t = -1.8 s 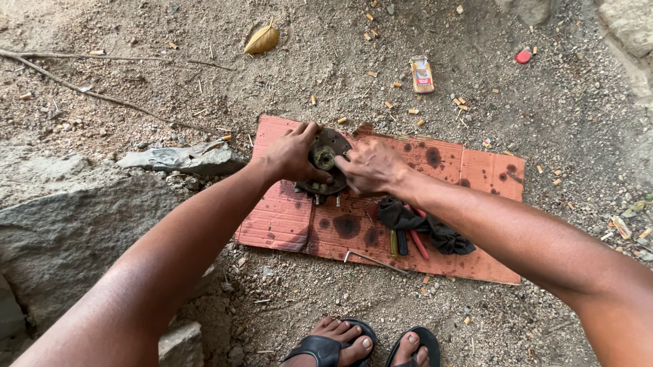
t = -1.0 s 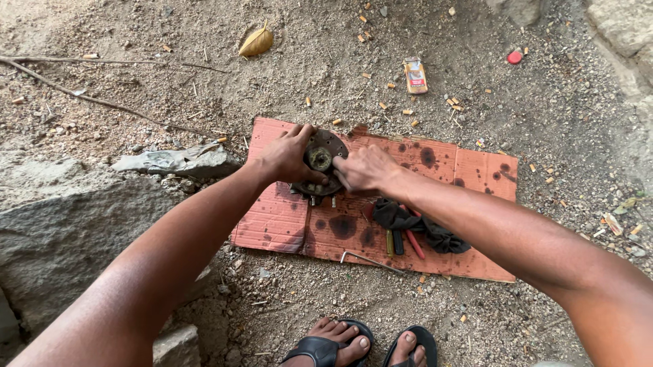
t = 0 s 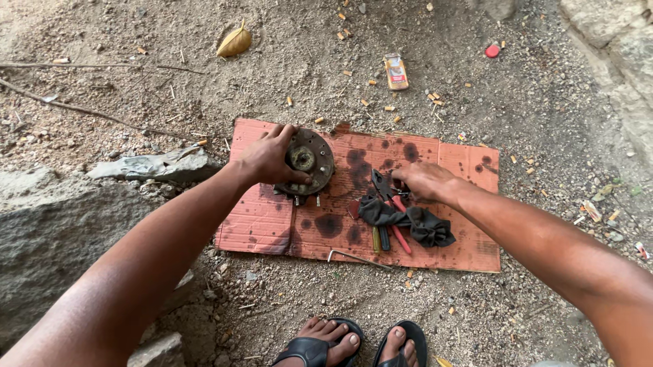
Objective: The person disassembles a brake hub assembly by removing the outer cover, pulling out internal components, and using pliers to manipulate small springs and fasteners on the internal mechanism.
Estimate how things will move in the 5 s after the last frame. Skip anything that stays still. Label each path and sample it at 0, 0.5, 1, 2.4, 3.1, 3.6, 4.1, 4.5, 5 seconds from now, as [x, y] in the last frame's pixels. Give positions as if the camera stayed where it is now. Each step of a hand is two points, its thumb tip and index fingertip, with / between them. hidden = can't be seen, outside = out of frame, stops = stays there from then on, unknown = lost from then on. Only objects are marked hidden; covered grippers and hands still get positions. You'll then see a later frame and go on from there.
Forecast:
left hand: [307, 186]/[295, 129] [306, 186]/[293, 127] [311, 180]/[302, 130] [278, 165]/[284, 158] [273, 165]/[286, 164] [278, 164]/[283, 167] [280, 163]/[291, 159] stops
right hand: [411, 186]/[400, 187] [402, 186]/[397, 180] [376, 167]/[378, 167] [321, 174]/[318, 179] [314, 178]/[311, 177] [313, 177]/[310, 173] [315, 174]/[311, 177] [309, 180]/[325, 177] [305, 173]/[328, 173]

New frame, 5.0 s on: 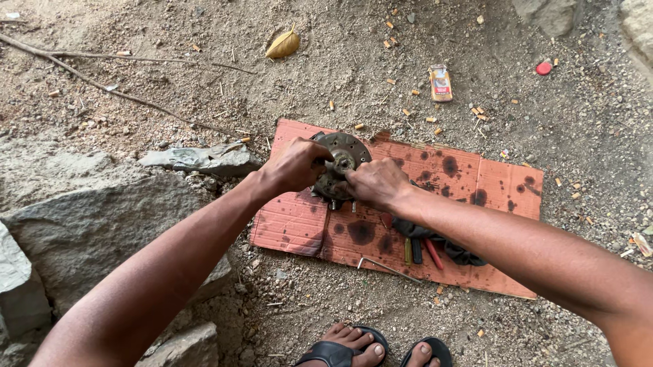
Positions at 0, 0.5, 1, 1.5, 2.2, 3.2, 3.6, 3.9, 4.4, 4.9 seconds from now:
black rag: [441, 239] [441, 239] [441, 239] [441, 239] [441, 239] [502, 244] [468, 242] stops
red-handled pliers: [432, 248] [432, 248] [432, 248] [432, 248] [432, 248] [432, 248] [432, 248] [432, 248] [425, 231] [410, 231]
black-handled screwdriver: [416, 250] [416, 250] [416, 250] [416, 250] [416, 250] [416, 250] [416, 250] [416, 250] [408, 244] [398, 245]
yellow-handled screwdriver: [408, 251] [408, 251] [408, 251] [408, 251] [408, 251] [408, 251] [408, 251] [408, 251] [400, 246] [386, 247]
left hand: [320, 166]/[329, 165] [322, 168]/[335, 151] [321, 169]/[337, 155] [315, 171]/[317, 166] [311, 164]/[313, 162] [306, 158]/[308, 154] [299, 160]/[304, 157] [314, 159]/[312, 157] [310, 162]/[312, 157] [370, 159]/[365, 161]
right hand: [341, 177]/[363, 178] [343, 180]/[363, 182] [344, 178]/[360, 177] [343, 184]/[364, 180] [409, 176]/[434, 178] [473, 220]/[475, 217] [457, 221]/[450, 211] [449, 218]/[436, 206] [424, 218]/[425, 216] [375, 158]/[373, 154]

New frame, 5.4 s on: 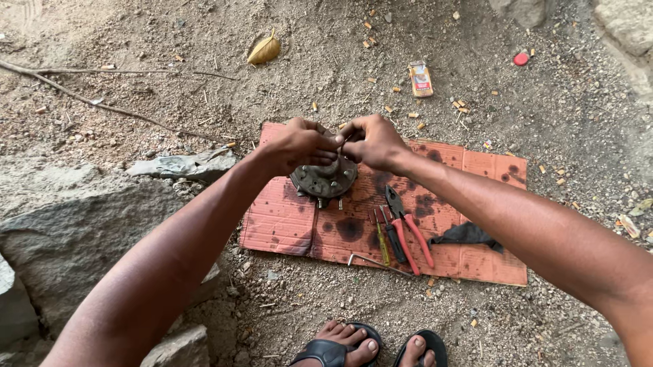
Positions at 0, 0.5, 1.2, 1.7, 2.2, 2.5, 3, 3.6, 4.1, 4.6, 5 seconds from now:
left hand: [338, 142]/[336, 144] [312, 168]/[320, 173] [312, 170]/[327, 169] [318, 169]/[325, 170] [315, 169]/[331, 161] [322, 185]/[308, 135] [322, 183]/[306, 139] [321, 178]/[309, 156] [310, 160]/[313, 149] [327, 188]/[322, 171] [325, 185]/[316, 182]
right hand: [345, 149]/[343, 141] [358, 151]/[355, 148] [359, 152]/[359, 147] [343, 149]/[341, 140] [343, 147]/[344, 140] [349, 142]/[347, 139] [332, 138]/[327, 132] [325, 133]/[328, 140] [325, 135]/[336, 139] [320, 135]/[336, 143] [362, 128]/[386, 135]

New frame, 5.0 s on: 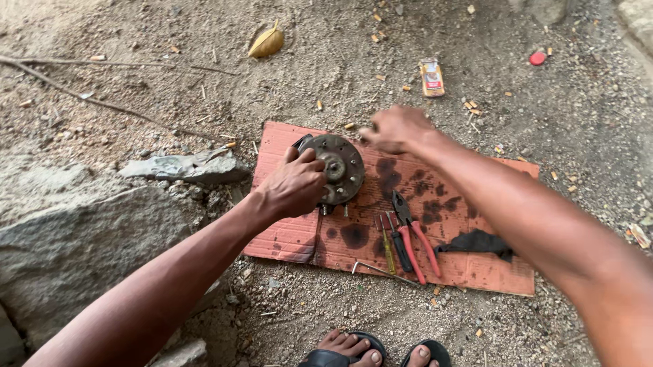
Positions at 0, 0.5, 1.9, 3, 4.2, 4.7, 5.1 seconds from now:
L-shaped hex key: [383, 272] [383, 272] [383, 272] [383, 272] [383, 272] [378, 274] [365, 219]
left hand: [322, 192]/[312, 189] [303, 188]/[313, 188] [322, 188]/[319, 185] [322, 182]/[322, 185] [307, 182]/[315, 186] [311, 190]/[318, 185] [312, 190]/[319, 183]
right hand: [361, 132]/[386, 140] [417, 187]/[424, 188] [316, 151]/[318, 155] [305, 152]/[319, 142] [382, 229]/[379, 216] [371, 257]/[376, 260] [368, 225]/[360, 217]

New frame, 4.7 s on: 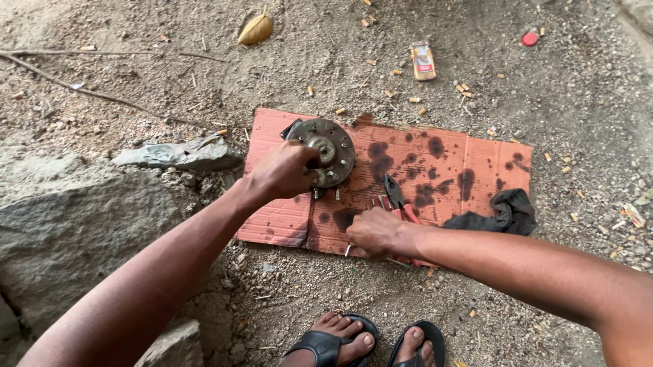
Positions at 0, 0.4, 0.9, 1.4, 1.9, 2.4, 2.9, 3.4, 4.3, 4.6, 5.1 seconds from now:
L-shaped hex key: [375, 255] [361, 200] [355, 116] [348, 109] [352, 117] [328, 100] [323, 98] [323, 98] [322, 100] [328, 98] [330, 100]
left hand: [308, 173]/[315, 168] [309, 173]/[316, 166] [330, 153]/[333, 130] [330, 165]/[332, 130] [331, 165]/[333, 131] [325, 158]/[319, 114] [325, 158]/[320, 121] [324, 158]/[320, 123] [328, 135]/[322, 122] [330, 111]/[332, 113] [328, 118]/[333, 118]
right hand: [369, 240]/[373, 242] [365, 207]/[357, 199] [368, 94]/[366, 95] [357, 80]/[358, 84] [361, 88]/[364, 91] [340, 68]/[341, 69] [331, 72]/[332, 71] [328, 73]/[330, 74] [329, 79]/[330, 81] [328, 109]/[350, 120] [327, 92]/[335, 86]

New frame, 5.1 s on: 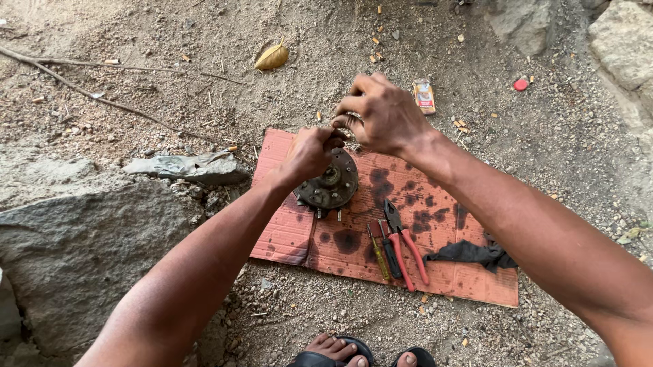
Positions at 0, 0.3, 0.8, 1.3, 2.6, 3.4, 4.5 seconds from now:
left hand: [335, 142]/[339, 143] [335, 140]/[340, 141] [332, 143]/[341, 145] [329, 141]/[336, 139] [325, 143]/[337, 139] [335, 137]/[338, 151] [339, 146]/[335, 155]
right hand: [339, 119]/[346, 115] [330, 118]/[329, 112] [342, 111]/[352, 120] [333, 122]/[330, 124] [336, 124]/[363, 135] [323, 101]/[328, 117] [339, 105]/[346, 125]

